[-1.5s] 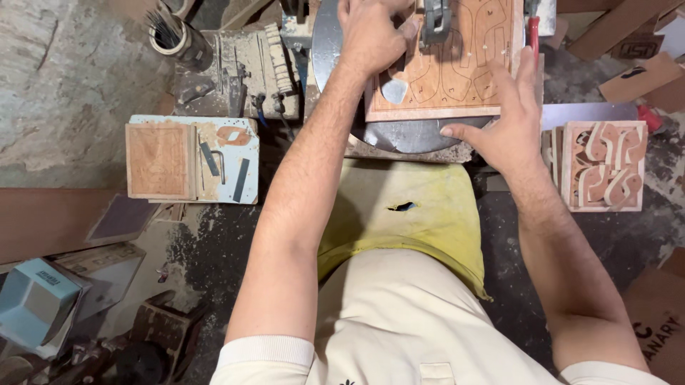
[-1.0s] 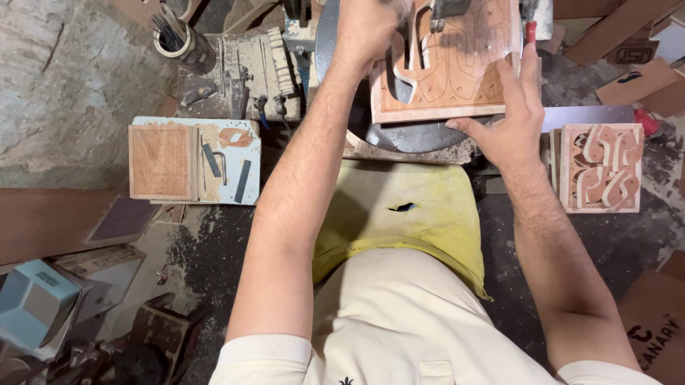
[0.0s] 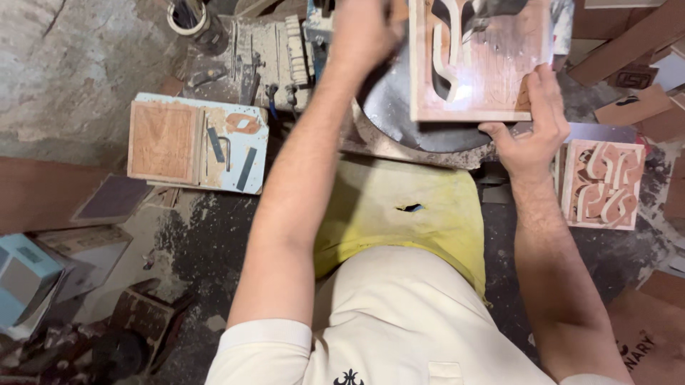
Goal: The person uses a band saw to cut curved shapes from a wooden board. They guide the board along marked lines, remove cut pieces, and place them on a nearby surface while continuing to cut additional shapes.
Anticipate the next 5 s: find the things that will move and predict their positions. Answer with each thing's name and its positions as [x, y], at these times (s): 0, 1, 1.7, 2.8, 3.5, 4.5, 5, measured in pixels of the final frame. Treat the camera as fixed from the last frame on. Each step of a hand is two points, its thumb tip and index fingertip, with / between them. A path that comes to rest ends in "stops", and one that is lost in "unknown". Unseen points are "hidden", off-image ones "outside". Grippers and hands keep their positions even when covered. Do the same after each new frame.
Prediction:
wooden board with traced curved patterns: [481, 56] [521, 76] [545, 91] [526, 104] [530, 111] [480, 76] [474, 72]
small curved wooden cutout: [398, 13] [259, 173] [260, 171] [263, 167] [267, 159] [254, 147] [254, 147]
metal upper saw arm with blade clamp: [495, 6] [495, 6] [495, 6] [495, 6] [495, 6] [495, 6] [514, 32]
left hand: [400, 21]/[392, 6] [265, 169]/[254, 165] [266, 166]/[250, 167] [263, 180]/[257, 178] [246, 163]/[240, 147] [430, 83]/[436, 47] [464, 73]/[463, 34]
right hand: [479, 117]/[530, 73] [563, 137]/[561, 129] [588, 155]/[585, 148] [562, 163]/[563, 155] [561, 172]/[564, 161] [561, 59]/[579, 45] [543, 29]/[530, 22]

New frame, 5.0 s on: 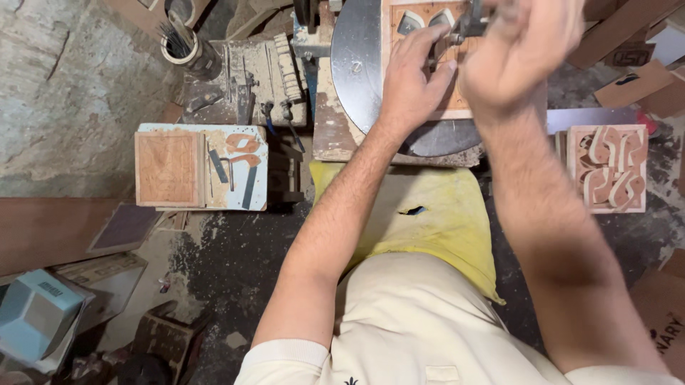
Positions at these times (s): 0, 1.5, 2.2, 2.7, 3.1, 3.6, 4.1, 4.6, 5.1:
wooden board with traced curved patterns: [460, 64] [453, 51] [447, 61] [460, 53] [453, 51] [450, 48] [449, 51] [449, 48] [445, 53]
metal upper saw arm with blade clamp: [477, 17] hidden hidden hidden outside stops
left hand: [450, 66]/[445, 28] [444, 45]/[436, 42] [389, 89]/[369, 60] [345, 56]/[403, 53] [344, 60]/[417, 46] [347, 65]/[418, 45] [345, 76]/[412, 50] [352, 68]/[412, 50] [358, 75]/[403, 42]
right hand: [519, 12]/[506, 7] outside [496, 84]/[520, 66] [537, 77]/[546, 60] [524, 69]/[541, 53] [517, 69]/[536, 50] [520, 71]/[538, 50] [517, 69]/[538, 47] [515, 69]/[537, 46]

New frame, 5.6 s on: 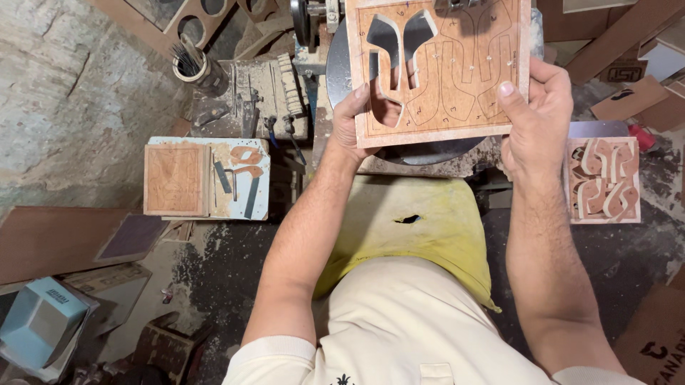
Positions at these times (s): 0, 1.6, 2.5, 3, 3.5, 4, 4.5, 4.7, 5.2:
wooden board with traced curved patterns: [440, 68] [433, 84] [431, 86] [438, 88] [430, 83] [427, 89] [435, 96] stops
metal upper saw arm with blade clamp: [462, 3] hidden [379, 64] [419, 54] [437, 50] stops
left hand: [366, 86]/[397, 72] [436, 62]/[430, 22] [459, 55]/[454, 32] [413, 83]/[411, 48] [405, 80]/[409, 46] [401, 84]/[402, 46] [402, 82]/[412, 46] [403, 84]/[413, 46] [406, 86]/[414, 50]

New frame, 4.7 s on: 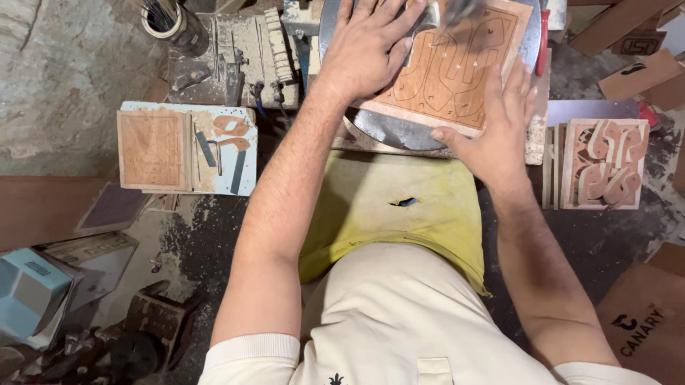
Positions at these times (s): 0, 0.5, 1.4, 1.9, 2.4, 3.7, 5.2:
right hand: [431, 137]/[494, 66] [444, 138]/[501, 61] [450, 138]/[506, 59] [450, 138]/[505, 59] [448, 139]/[506, 57] [449, 132]/[502, 49] [450, 120]/[503, 35]

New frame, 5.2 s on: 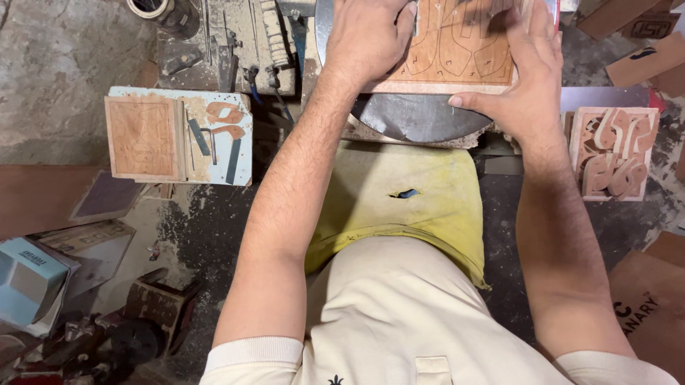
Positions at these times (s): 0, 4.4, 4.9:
wooden board with traced curved patterns: [445, 30] [417, 26] [417, 30]
right hand: [453, 106]/[512, 15] [418, 80]/[498, 0] [426, 81]/[481, 4]

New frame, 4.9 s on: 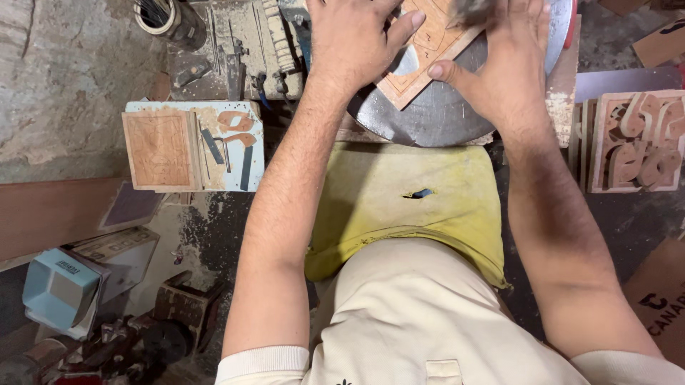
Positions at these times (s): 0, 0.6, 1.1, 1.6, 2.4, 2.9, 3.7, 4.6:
wooden board with traced curved patterns: [423, 24] [417, 28] [408, 27] [408, 24] [403, 20] [395, 15] [391, 36] [390, 57]
right hand: [434, 75]/outside [446, 69]/[479, 8] [456, 63]/[478, 5] [442, 75]/[476, 12] [447, 61]/[472, 6] [443, 54]/outside [462, 46]/[457, 19] [476, 37]/[462, 30]

